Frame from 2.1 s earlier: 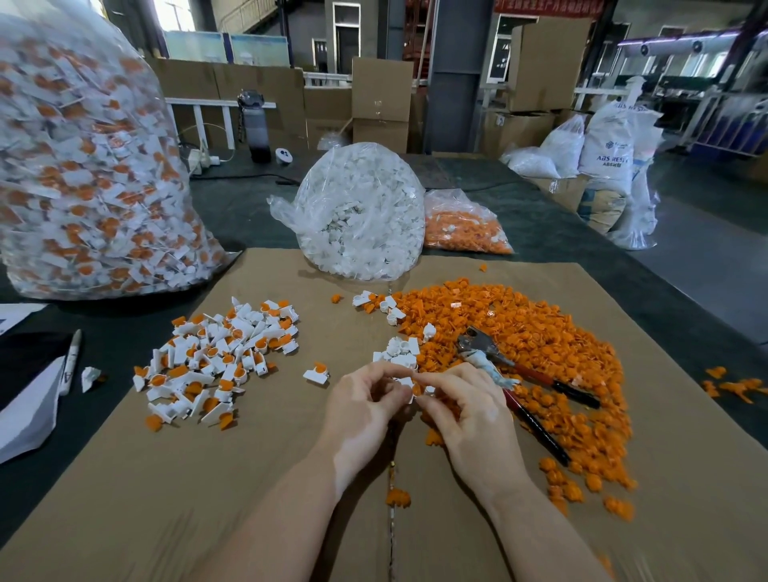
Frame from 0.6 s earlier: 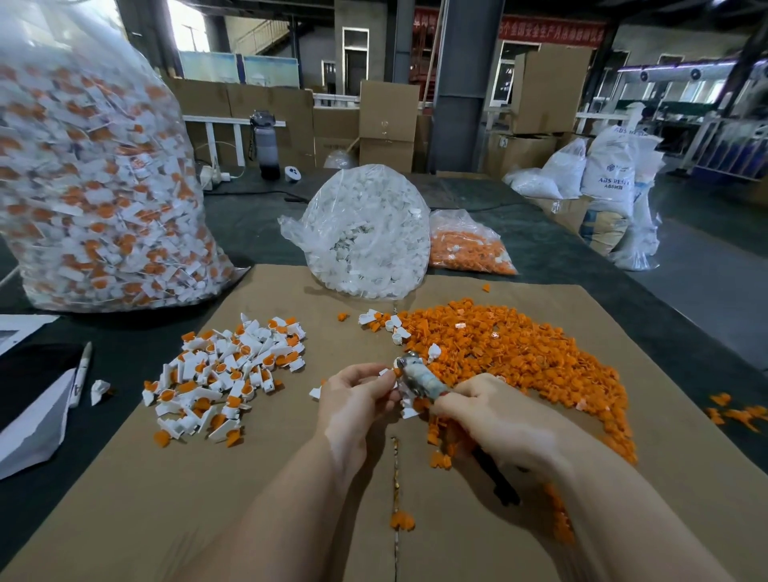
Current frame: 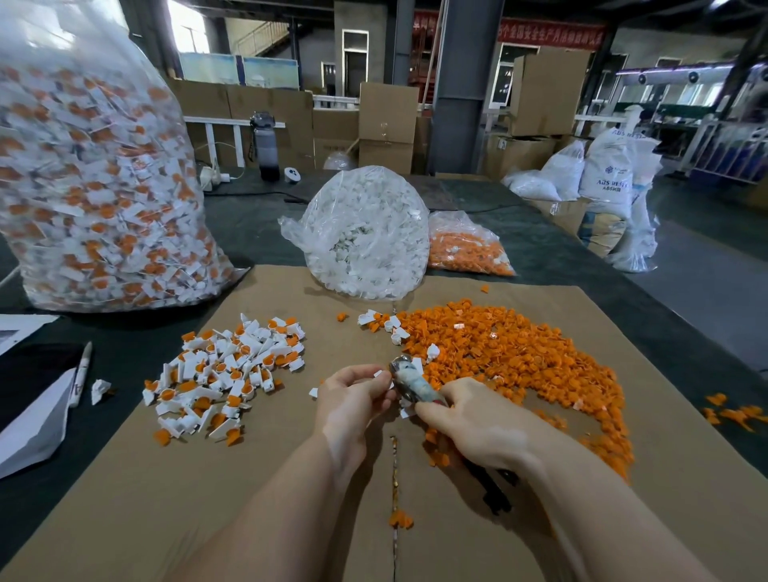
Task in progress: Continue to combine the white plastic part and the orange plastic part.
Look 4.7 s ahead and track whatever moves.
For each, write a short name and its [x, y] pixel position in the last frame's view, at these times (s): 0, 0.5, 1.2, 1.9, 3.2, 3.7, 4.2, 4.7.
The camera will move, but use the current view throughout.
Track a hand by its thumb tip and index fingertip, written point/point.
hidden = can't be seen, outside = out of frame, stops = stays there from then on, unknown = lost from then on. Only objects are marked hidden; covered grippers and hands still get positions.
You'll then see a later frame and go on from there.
pliers with red and black handles: [451, 420] [451, 418] [510, 395] stops
white and orange plastic part: [389, 376] [388, 376] [400, 387] [409, 405] [308, 377] stops
left hand: [389, 380]/[389, 371] [388, 379]/[390, 372] [396, 380]/[407, 373] [404, 390]/[419, 388] [314, 379]/[312, 352] [411, 393]/[410, 376] [414, 390]/[422, 389] [415, 394]/[418, 393]
right hand: [413, 401]/[435, 424] [408, 400]/[438, 414] [465, 389]/[503, 376] [418, 418]/[414, 418] [435, 423]/[432, 427] [434, 433]/[433, 421] [436, 418]/[431, 410] [429, 407]/[432, 412]

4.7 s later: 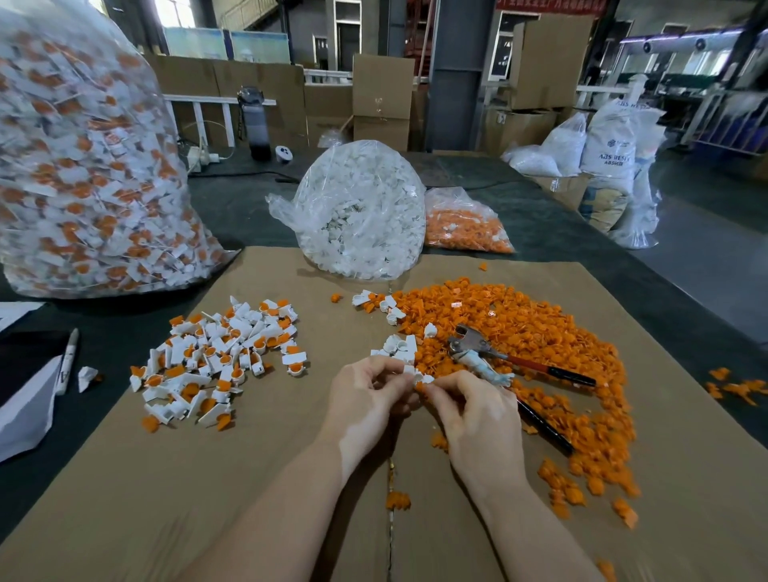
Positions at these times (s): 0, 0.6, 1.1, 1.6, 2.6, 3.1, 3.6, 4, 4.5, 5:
white plastic part: [410, 376] [417, 383] [410, 382] [409, 383] [426, 385] [427, 385] [426, 380] [426, 381] [387, 371] [399, 382]
orange plastic part: [420, 386] [419, 385] [419, 384] [421, 385] [442, 369] [444, 367] hidden hidden hidden hidden
left hand: [411, 375]/[414, 373] [416, 387]/[420, 390] [407, 379]/[417, 370] [408, 381]/[415, 374] [421, 390]/[438, 356] [419, 393]/[439, 352] [419, 388]/[430, 343] [425, 393]/[435, 347] [384, 370]/[394, 351] [398, 376]/[410, 366]
right hand: [425, 388]/[429, 392] [425, 387]/[431, 401] [418, 392]/[414, 370] [430, 390]/[424, 382] [446, 372]/[435, 377] [449, 371]/[436, 370] [441, 376]/[436, 380] [441, 380]/[439, 389] [414, 438]/[404, 435] [429, 422]/[424, 410]

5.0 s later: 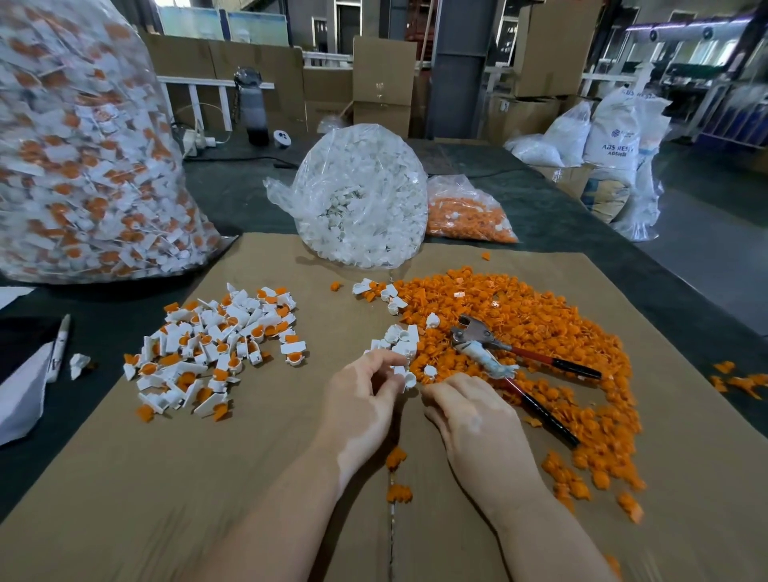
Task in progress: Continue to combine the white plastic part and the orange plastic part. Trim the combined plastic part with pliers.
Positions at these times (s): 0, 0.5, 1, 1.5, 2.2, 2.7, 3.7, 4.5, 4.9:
pliers with red and black handles: [515, 371] [515, 371] [515, 371] [515, 371] [515, 371] [515, 371] [515, 371] [485, 364] [459, 377]
white plastic part: [401, 373] [409, 377] [415, 377] [413, 381] [412, 379] [412, 375] [412, 372] [404, 336] [391, 332]
orange plastic part: hidden hidden [431, 378] [424, 382] [421, 378] [421, 378] [420, 379] [409, 335] hidden
left hand: [400, 367]/[412, 357] [413, 374]/[423, 365] [420, 377]/[422, 369] [414, 382]/[419, 378] [412, 373]/[422, 370] [417, 375]/[422, 368] [419, 371]/[420, 364] [406, 334]/[404, 331] [390, 331]/[391, 327]
right hand: [431, 414]/[427, 401] [445, 381]/[441, 375] [434, 378]/[432, 377] [426, 389]/[439, 405] [420, 388]/[417, 360] [418, 388]/[428, 392] [434, 379]/[446, 351] [453, 342]/[471, 373] [431, 361]/[439, 392]

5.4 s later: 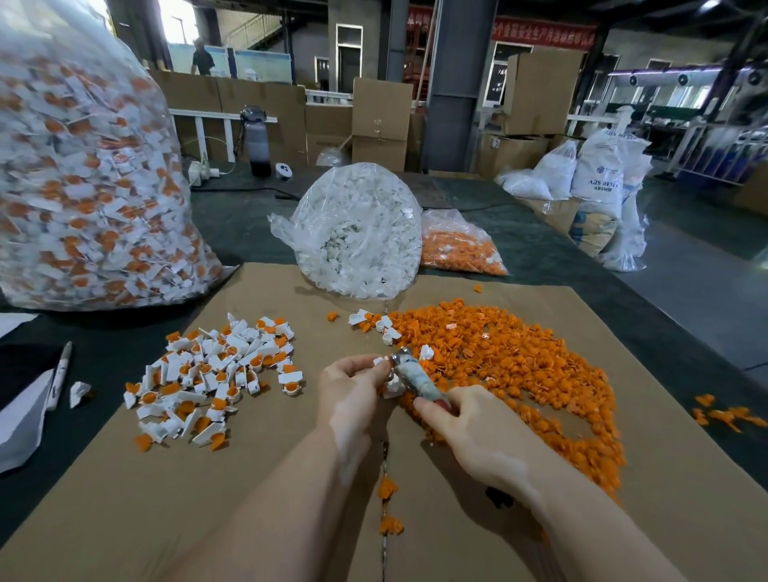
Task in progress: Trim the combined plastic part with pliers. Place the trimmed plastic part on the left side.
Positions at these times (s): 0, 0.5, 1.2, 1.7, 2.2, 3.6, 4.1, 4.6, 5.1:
pliers with red and black handles: [449, 413] [491, 405] [488, 399] stops
white plastic part: [385, 365] [397, 383] [401, 402] [402, 410] [397, 397] [277, 393] stops
orange plastic part: hidden hidden [405, 409] [402, 407] [399, 405] [280, 386] stops
left hand: [386, 362]/[386, 357] [388, 379]/[397, 367] [410, 418]/[416, 381] [410, 416]/[417, 384] [404, 409]/[409, 379] [417, 409]/[409, 400] [405, 398]/[411, 394] [406, 399]/[405, 395] [401, 398]/[405, 393]
right hand: [410, 390]/[438, 427] [451, 392]/[485, 382] [419, 409]/[411, 397] [413, 416]/[414, 417] [447, 416]/[443, 400] [431, 415]/[424, 390] [431, 411]/[421, 402] [425, 406]/[421, 402] [419, 404]/[420, 411]

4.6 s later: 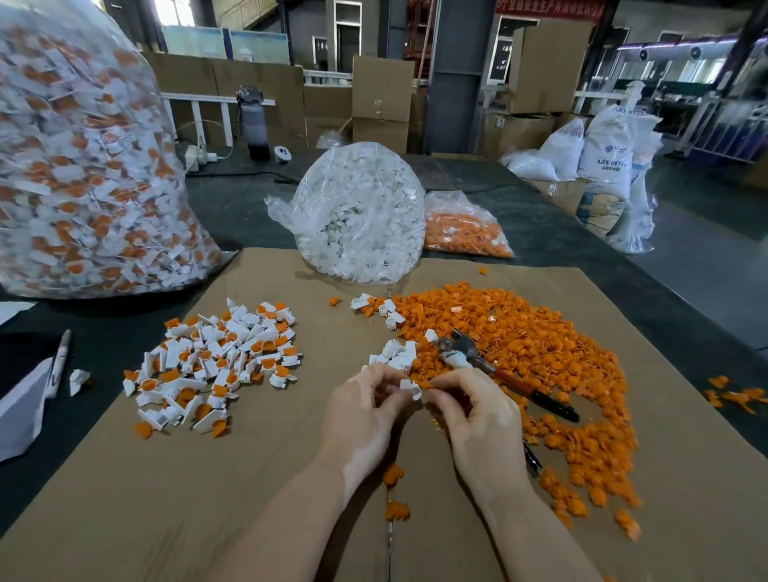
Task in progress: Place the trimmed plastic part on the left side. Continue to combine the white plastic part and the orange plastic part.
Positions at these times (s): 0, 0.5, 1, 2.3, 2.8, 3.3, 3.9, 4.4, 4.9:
pliers with red and black handles: [497, 383] [497, 383] [497, 383] [504, 387] [455, 390] [448, 402] [462, 402] [500, 385] [500, 385]
white plastic part: [409, 386] [405, 386] [410, 389] [398, 373] [388, 348] [375, 345] [371, 359] [398, 374] [400, 391]
orange plastic part: [421, 387] [425, 393] [420, 393] [406, 376] hidden hidden hidden hidden [404, 398]
left hand: [412, 384]/[410, 380] [406, 383]/[410, 378] [409, 386]/[417, 389] [404, 369]/[400, 367] [396, 352]/[397, 352] [385, 348]/[387, 348] [382, 360]/[383, 358] [393, 365]/[406, 357] [412, 400]/[415, 364]
right hand: [431, 390]/[427, 387] [425, 389]/[425, 396] [416, 401]/[426, 412] [475, 384]/[507, 368] [432, 378]/[441, 400] [425, 394]/[427, 404] [428, 397]/[448, 390] [434, 386]/[435, 354] [416, 397]/[411, 387]

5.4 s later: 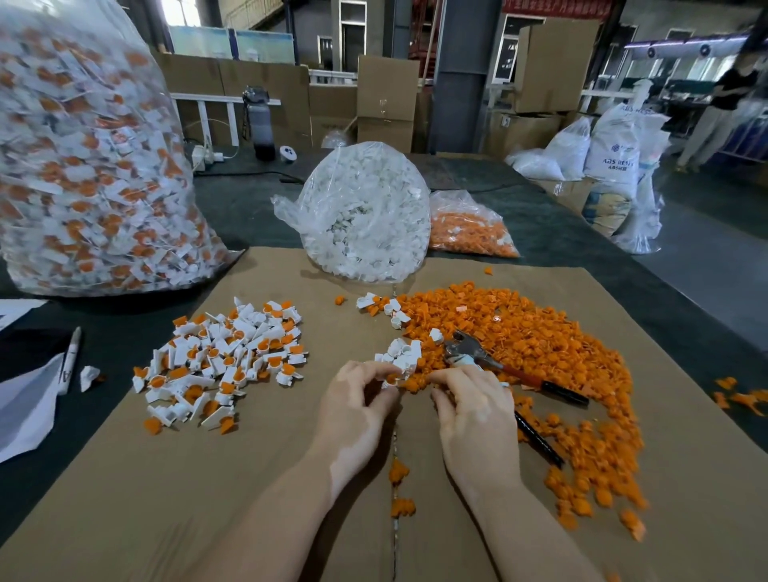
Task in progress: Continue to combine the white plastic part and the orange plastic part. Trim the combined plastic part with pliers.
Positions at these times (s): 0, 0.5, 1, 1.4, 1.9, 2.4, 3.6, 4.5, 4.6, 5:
pliers with red and black handles: [505, 385] [505, 385] [505, 385] [505, 385] [505, 385] [505, 385] [512, 392] [448, 405] stops
white plastic part: [389, 384] [309, 356] [284, 360] [284, 360] [284, 360] [284, 360] hidden hidden hidden hidden
white plastic part: hidden hidden hidden [403, 379] [403, 382] [404, 385] [402, 375] [381, 354] stops
orange plastic part: hidden hidden hidden [429, 381] [415, 386] [413, 387] [410, 380] hidden hidden hidden
left hand: [396, 380]/[405, 365] [299, 366]/[308, 335] [385, 356]/[386, 350] [400, 369]/[409, 360] [402, 380]/[406, 374] [401, 380]/[407, 375] [406, 376]/[404, 365] [385, 357]/[387, 351] stops
right hand: [435, 394]/[430, 384] [433, 405]/[422, 376] [423, 410]/[421, 399] [431, 384]/[425, 369] [416, 395]/[425, 401] [408, 400]/[416, 383] [488, 386]/[516, 354] [422, 389]/[441, 423] [420, 385]/[435, 419] [413, 385]/[441, 416]

